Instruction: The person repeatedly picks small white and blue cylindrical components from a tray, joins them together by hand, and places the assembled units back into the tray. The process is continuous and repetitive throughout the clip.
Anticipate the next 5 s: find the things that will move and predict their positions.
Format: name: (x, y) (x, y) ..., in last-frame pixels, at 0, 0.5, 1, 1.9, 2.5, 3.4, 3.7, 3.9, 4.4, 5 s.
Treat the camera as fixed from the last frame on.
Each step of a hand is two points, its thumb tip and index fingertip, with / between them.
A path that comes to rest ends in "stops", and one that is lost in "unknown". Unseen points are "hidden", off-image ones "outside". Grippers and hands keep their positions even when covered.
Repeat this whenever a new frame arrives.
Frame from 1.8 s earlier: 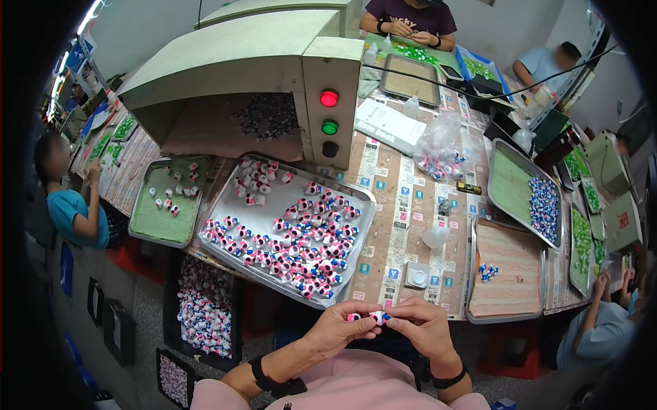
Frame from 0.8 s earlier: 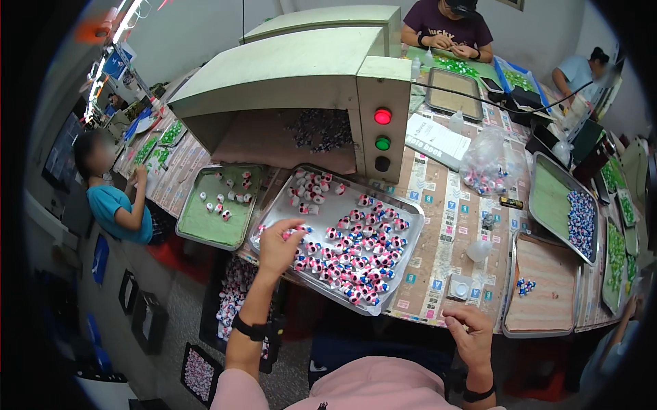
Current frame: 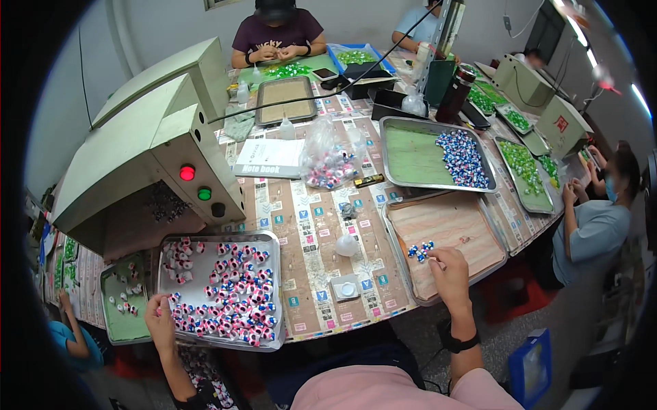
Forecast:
white and pink toy head: (215, 321) (279, 336) (309, 332) (321, 334) (323, 338) hidden hidden hidden hidden hidden
white and pink toy head: hidden (270, 363) (298, 362) hidden hidden hidden (181, 319) (228, 335) (298, 339) (303, 337)
small blue and white toy part: hidden (411, 268) (363, 290) (344, 304) (330, 335) hidden hidden hidden hidden hidden
small blue and white toy part: hidden hidden hidden hidden hidden hidden (426, 246) (420, 249) (411, 267) (356, 287)
left hand: (167, 301)/(168, 298) (276, 338)/(287, 323) (301, 335)/(311, 322) (316, 339)/(321, 325) (322, 344)/(322, 330) (197, 302)/(191, 294) (193, 314)/(189, 306) (235, 341)/(227, 322) (293, 340)/(302, 327) (299, 340)/(306, 323)
right hand: (433, 261)/(431, 252) (415, 271)/(409, 263) (367, 294)/(363, 286) (350, 308)/(346, 298) (334, 338)/(329, 330) (362, 312)/(358, 305) (431, 256)/(428, 248) (425, 252)/(421, 243) (411, 271)/(411, 263) (360, 289)/(356, 282)

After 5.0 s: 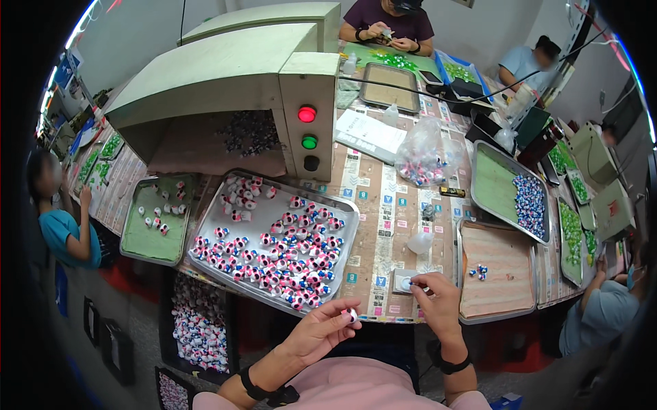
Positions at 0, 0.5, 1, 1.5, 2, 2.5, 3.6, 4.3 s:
white and pink toy head: (350, 315) (365, 317) (369, 319) (366, 322) (246, 247) hidden hidden hidden
small blue and white toy part: (413, 284) (406, 290) (379, 318) (374, 320) hidden hidden hidden hidden
left hand: (346, 317)/(357, 302) (360, 323)/(367, 309) (366, 326)/(370, 312) (362, 327)/(366, 311) (255, 250)/(251, 238) (228, 225)/(217, 203) (254, 177)/(245, 140) (256, 172)/(259, 158)
right hand: (415, 288)/(415, 280) (408, 295)/(409, 289) (382, 323)/(382, 312) (377, 326)/(376, 316) (389, 319)/(386, 312) (393, 315)/(390, 309) (391, 316)/(388, 311) (394, 313)/(393, 304)

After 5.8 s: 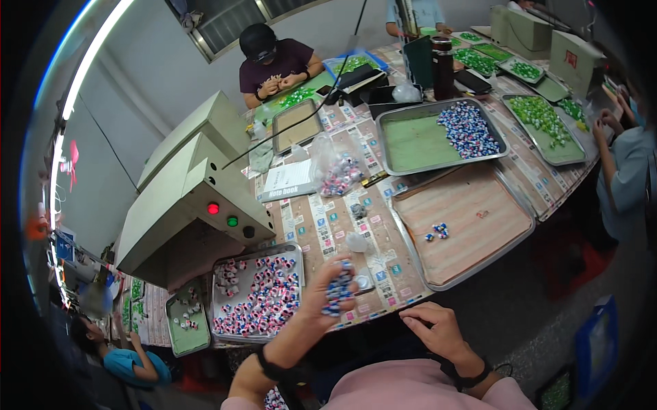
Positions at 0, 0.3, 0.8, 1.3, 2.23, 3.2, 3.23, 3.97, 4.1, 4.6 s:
handful of blue and white toy parts: (339, 288) (434, 236) (446, 251) (434, 259) stops
white and pink toy head: hidden hidden hidden hidden hidden hidden hidden (216, 285) (206, 292) (263, 310)
white and pink toy head: hidden hidden hidden hidden hidden hidden hidden (222, 288) (206, 302) (267, 323)
white and pink toy head: hidden hidden hidden hidden hidden hidden hidden (224, 296) (199, 292) (262, 329)
small blue and white toy part: hidden hidden hidden (462, 243) (465, 246) (391, 289) (389, 290) (382, 290) (383, 289) (381, 283)
left hand: (339, 265)/(346, 256) (439, 238)/(441, 230) (454, 247)/(452, 240) (402, 240)/(416, 239) (235, 300)/(224, 287) (244, 293)/(240, 283) (243, 293)/(240, 282) (218, 287)/(216, 282) (201, 293)/(203, 288) (255, 315)/(262, 302)
right hand: (408, 321)/(405, 313) (439, 313)/(438, 306) (477, 272)/(476, 265) (472, 247)/(471, 238) (471, 242)/(470, 237) (396, 296)/(392, 284) (394, 297)/(390, 284) (388, 295)/(384, 285) (388, 296)/(384, 286) (387, 289)/(383, 279)

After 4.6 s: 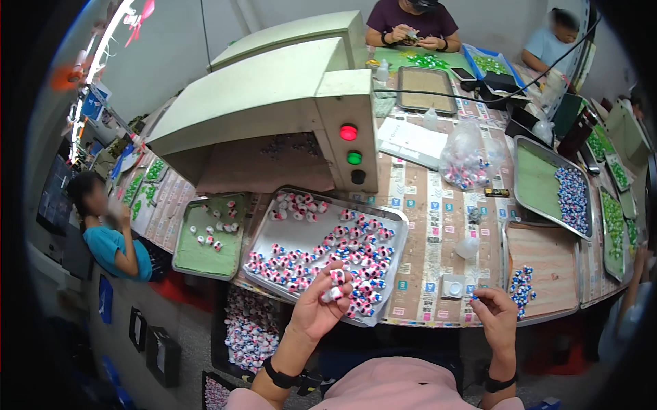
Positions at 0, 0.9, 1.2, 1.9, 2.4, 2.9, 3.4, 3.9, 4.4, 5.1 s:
white and pink toy head: (338, 276) (412, 318) (418, 317) (421, 325) (408, 322) (295, 247) hidden hidden hidden hidden
white and pink toy head: (336, 292) (401, 333) (408, 333) (398, 331) (378, 327) (350, 306) (320, 282) (411, 324) stops
white and pink toy head: (326, 297) hidden hidden hidden hidden hidden (309, 286) hidden hidden hidden
small blue and white toy part: (473, 297) (454, 288) (453, 296) (429, 324) (417, 322) hidden hidden hidden hidden hidden
small blue and white toy part: hidden hidden hidden hidden hidden hidden hidden (508, 285) (460, 292) (454, 286)
left hand: (326, 279)/(339, 265) (403, 319)/(416, 311) (412, 319)/(421, 311) (416, 329)/(424, 316) (400, 324)/(407, 311) (299, 251)/(298, 242) (325, 287)/(327, 277) (400, 318)/(417, 312) (405, 323)/(418, 315) (407, 320)/(418, 314)
right hand: (472, 304)/(474, 293) (459, 291)/(457, 285) (458, 301)/(457, 293) (434, 328)/(432, 318) (431, 330)/(429, 319) (492, 306)/(491, 299) (516, 295)/(516, 288) (508, 292)/(506, 282) (462, 299)/(461, 289) (459, 292)/(456, 285)

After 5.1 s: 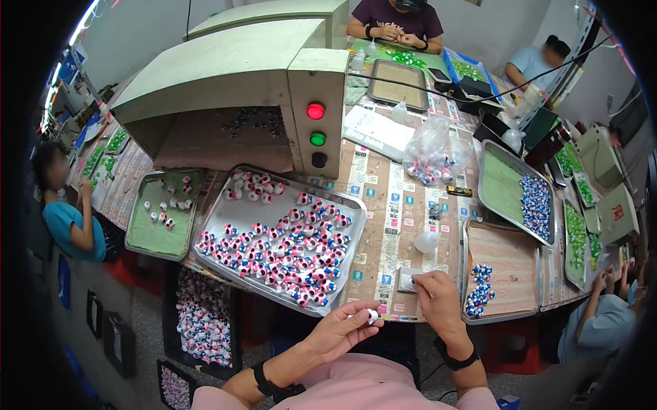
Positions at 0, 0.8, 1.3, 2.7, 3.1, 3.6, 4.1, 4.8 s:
white and pink toy head: hidden (359, 320) (356, 319) (301, 287) (352, 313) (364, 308) (371, 316) (376, 320)
small blue and white toy part: (414, 280) (385, 315) (382, 315) hidden hidden hidden hidden hidden
small blue and white toy part: hidden hidden hidden hidden (470, 279) (451, 297) (421, 297) (415, 284)
left hand: (365, 311)/(376, 306) (374, 320)/(380, 307) (372, 321)/(376, 308) (301, 287)/(301, 277) (350, 312)/(359, 304) (358, 308)/(370, 298) (363, 312)/(373, 307) (371, 322)/(381, 309)
right hand: (418, 287)/(416, 280) (389, 321)/(390, 311) (383, 322)/(385, 312) (476, 284)/(478, 278) (471, 283)/(475, 276) (449, 301)/(450, 289) (421, 302)/(420, 291) (416, 288)/(420, 279)

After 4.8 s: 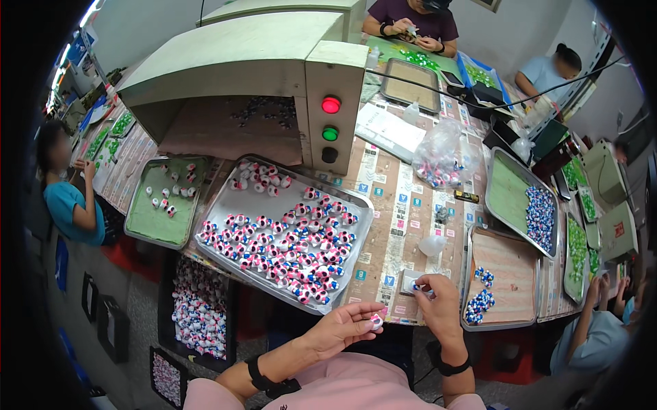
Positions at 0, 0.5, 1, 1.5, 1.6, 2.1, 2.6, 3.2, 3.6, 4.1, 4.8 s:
white and pink toy head: (376, 321) (379, 313) (380, 316) (376, 319) (352, 292) hidden hidden hidden hidden hidden hidden
small blue and white toy part: (417, 287) (405, 303) (389, 317) (385, 319) (361, 292) hidden hidden hidden hidden hidden hidden
handful of white and pink toy heads: hidden hidden hidden hidden hidden hidden hidden (229, 175) (225, 214) (353, 320) (362, 327)
small blue and white toy part: hidden hidden hidden hidden hidden hidden hidden hidden (472, 274) (464, 286) (423, 289)
left hand: (371, 323)/(381, 310) (373, 318)/(382, 306) (375, 321)/(382, 309) (366, 317)/(376, 304) (344, 296)/(351, 283) (221, 212)/(221, 201) (249, 187)/(249, 164) (224, 180)/(229, 169) (225, 198)/(238, 195) (356, 314)/(370, 302) (364, 308)/(375, 305)
right hand: (418, 291)/(422, 283) (406, 310)/(409, 298) (389, 324)/(392, 311) (387, 329)/(389, 313) (392, 325)/(395, 308) (410, 320)/(410, 312) (412, 324)/(412, 315) (464, 301)/(465, 294) (472, 278)/(474, 272) (465, 292)/(464, 281) (426, 294)/(428, 287)

